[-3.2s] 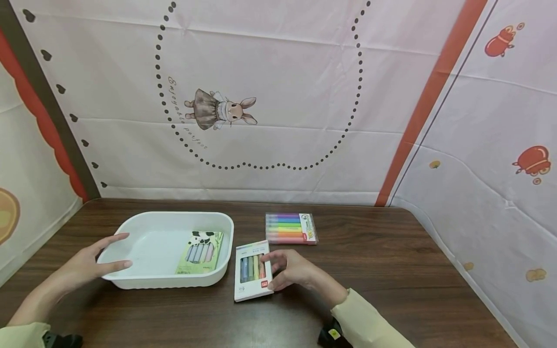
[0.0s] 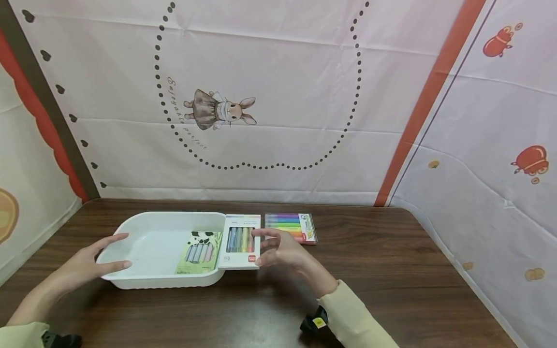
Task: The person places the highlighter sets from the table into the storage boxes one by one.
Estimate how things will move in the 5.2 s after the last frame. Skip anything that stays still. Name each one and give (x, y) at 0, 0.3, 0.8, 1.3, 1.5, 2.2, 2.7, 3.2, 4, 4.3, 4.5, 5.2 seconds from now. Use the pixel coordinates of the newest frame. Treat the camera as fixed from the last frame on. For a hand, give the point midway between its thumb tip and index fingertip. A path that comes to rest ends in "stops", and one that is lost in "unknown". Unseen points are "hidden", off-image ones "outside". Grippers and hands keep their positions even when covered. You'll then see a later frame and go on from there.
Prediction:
white box of pastel highlighters: (239, 242) (238, 239) (232, 234) (223, 232) (219, 233) (210, 236) (205, 238) (204, 241) (199, 243) (197, 244) (196, 244) (197, 249)
right hand: (250, 250) (247, 247) (239, 241) (231, 239) (227, 240) (217, 241) (210, 243) (207, 244) (200, 246) (199, 247) (202, 247) (205, 245)

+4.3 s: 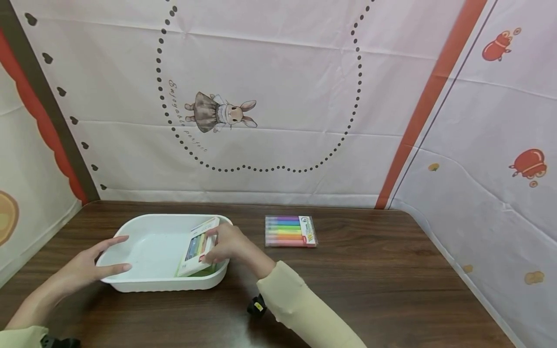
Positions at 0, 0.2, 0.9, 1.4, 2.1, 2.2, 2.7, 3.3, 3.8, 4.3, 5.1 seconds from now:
right hand: (200, 249) (203, 250) (206, 248) (210, 244) (220, 239) (223, 238) (236, 234) (249, 231) (257, 231) (269, 229) (285, 223)

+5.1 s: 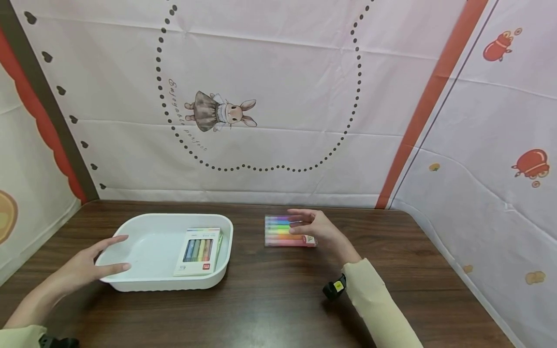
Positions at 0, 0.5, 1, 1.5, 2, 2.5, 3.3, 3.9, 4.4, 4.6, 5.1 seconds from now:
right hand: (285, 222) (294, 220) (301, 219) (305, 219) (305, 220) (304, 225) (300, 232) (300, 234) (302, 232) (304, 231) (304, 227)

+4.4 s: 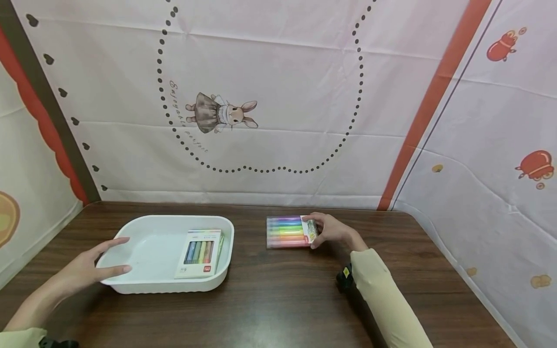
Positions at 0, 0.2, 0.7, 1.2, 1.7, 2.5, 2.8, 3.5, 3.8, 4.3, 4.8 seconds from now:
right hand: (304, 234) (305, 233) (306, 229) (308, 227) (309, 227) (309, 229) (311, 229) (311, 227) (311, 226) (310, 225) (303, 225)

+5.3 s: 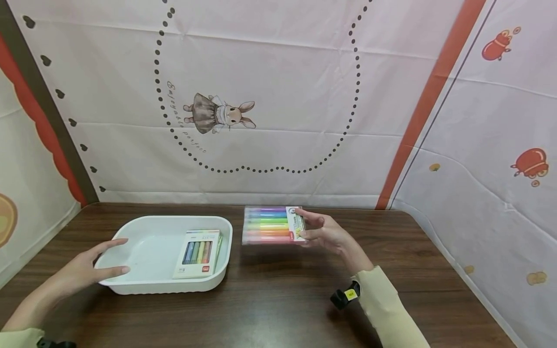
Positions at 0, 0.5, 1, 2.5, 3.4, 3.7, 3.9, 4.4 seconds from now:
clear pack of neon highlighters: (274, 225) (264, 223) (253, 224) (223, 232) (208, 235) (204, 237) (199, 238) (194, 241)
right hand: (295, 223) (286, 220) (275, 221) (248, 227) (232, 230) (226, 231) (222, 232) (215, 234)

